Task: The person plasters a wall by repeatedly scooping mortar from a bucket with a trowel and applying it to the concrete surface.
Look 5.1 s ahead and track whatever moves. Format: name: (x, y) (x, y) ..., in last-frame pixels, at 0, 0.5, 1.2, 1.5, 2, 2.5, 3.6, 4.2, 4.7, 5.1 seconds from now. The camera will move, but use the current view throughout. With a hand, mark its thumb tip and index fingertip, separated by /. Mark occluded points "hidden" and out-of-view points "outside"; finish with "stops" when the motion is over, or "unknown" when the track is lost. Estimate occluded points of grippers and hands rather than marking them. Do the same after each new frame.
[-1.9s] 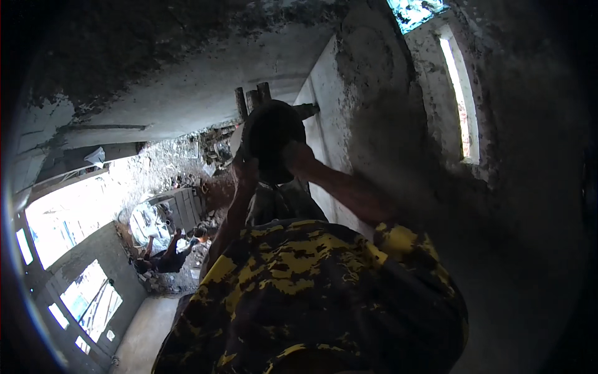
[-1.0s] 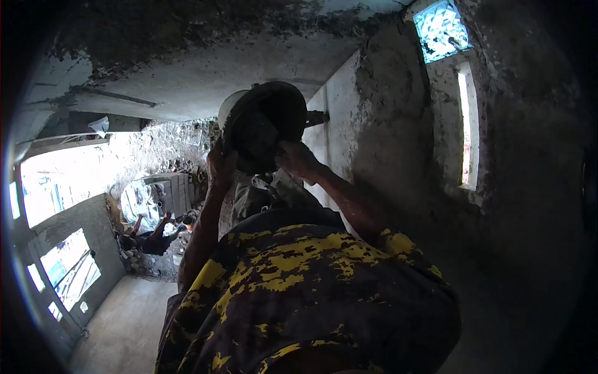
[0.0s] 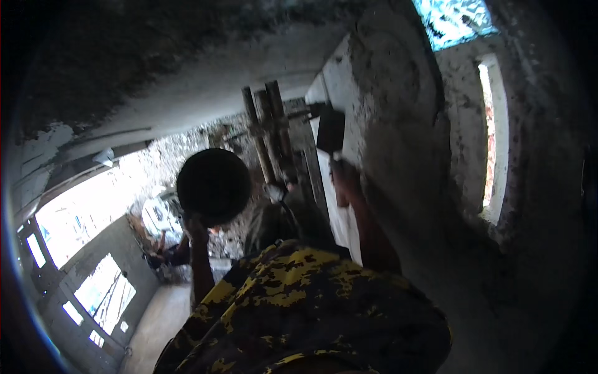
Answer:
round mortar bucket: (213, 186) (242, 186) (232, 174) (238, 186) (242, 199) (233, 177) (251, 174) (277, 150) (249, 173) (226, 165)
steel trowel with wooden handle: (331, 134) (322, 105) (368, 70) (388, 76) (364, 58) (372, 43) (398, 103) (272, 159) (256, 146) (246, 165)
left hand: (207, 208)/(206, 205) (235, 211)/(233, 207) (220, 205)/(220, 205) (229, 215)/(224, 207) (231, 217)/(233, 215) (223, 209)/(220, 207) (229, 195)/(230, 190) (253, 177)/(248, 172) (230, 196)/(221, 180) (214, 193)/(200, 174)
right hand: (338, 162)/(342, 167) (329, 117)/(335, 117) (358, 91)/(359, 95) (369, 104)/(370, 108) (355, 75)/(359, 78) (360, 62)/(359, 67) (380, 131)/(389, 129) (284, 169)/(288, 164) (272, 151)/(274, 145) (257, 162)/(252, 148)

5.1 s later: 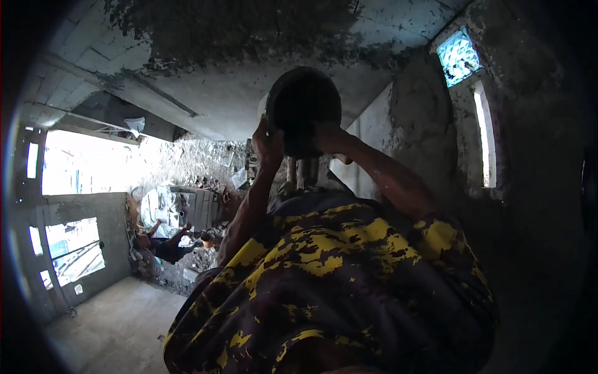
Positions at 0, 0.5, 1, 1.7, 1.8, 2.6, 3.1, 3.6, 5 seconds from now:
round mortar bucket: (301, 110) (299, 105) (297, 108) (305, 98) (309, 95) (301, 148) (241, 175) (232, 199) (253, 174)
steel trowel with wooden handle: (304, 129) (292, 127) (293, 139) (313, 108) (312, 112) (299, 153) (241, 159) (385, 79) (406, 74)
left hand: (281, 128)/(273, 113) (274, 132)/(268, 116) (274, 135)/(265, 119) (283, 121)/(275, 99) (288, 116)/(281, 92) (278, 168)/(272, 159) (235, 208)/(233, 203) (223, 220)/(220, 217) (239, 189)/(237, 186)
right hand: (315, 127)/(312, 118) (306, 130)/(305, 125) (308, 134)/(305, 128) (330, 101)/(330, 100) (328, 108)/(329, 108) (313, 171)/(319, 174) (266, 174)/(271, 171) (386, 93)/(385, 100) (398, 85)/(398, 89)

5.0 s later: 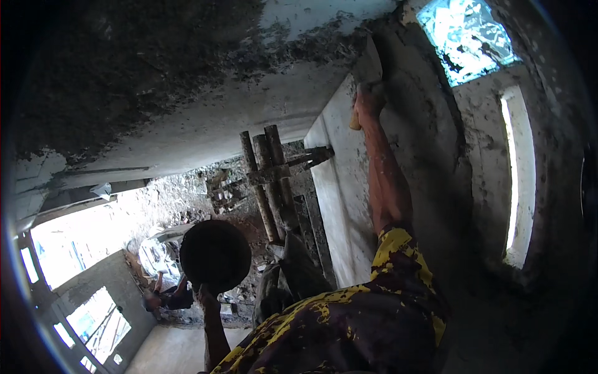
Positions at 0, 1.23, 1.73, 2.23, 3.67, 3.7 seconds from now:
round mortar bucket: (215, 256) (222, 251) (228, 249) (208, 309) hidden hidden
steel trowel with wooden handle: (368, 64) (369, 88) (419, 218) hidden (292, 205) (297, 191)
left hand: (207, 281)/(204, 275) (216, 281)/(213, 274) (220, 287)/(216, 281) (201, 339)/(193, 343) (306, 333)/(307, 331) (304, 333)/(303, 332)
right hand: (360, 83)/(361, 90) (358, 110)/(357, 116) (392, 220)/(393, 214) (374, 251)/(380, 251) (314, 199)/(317, 188) (318, 188)/(319, 175)

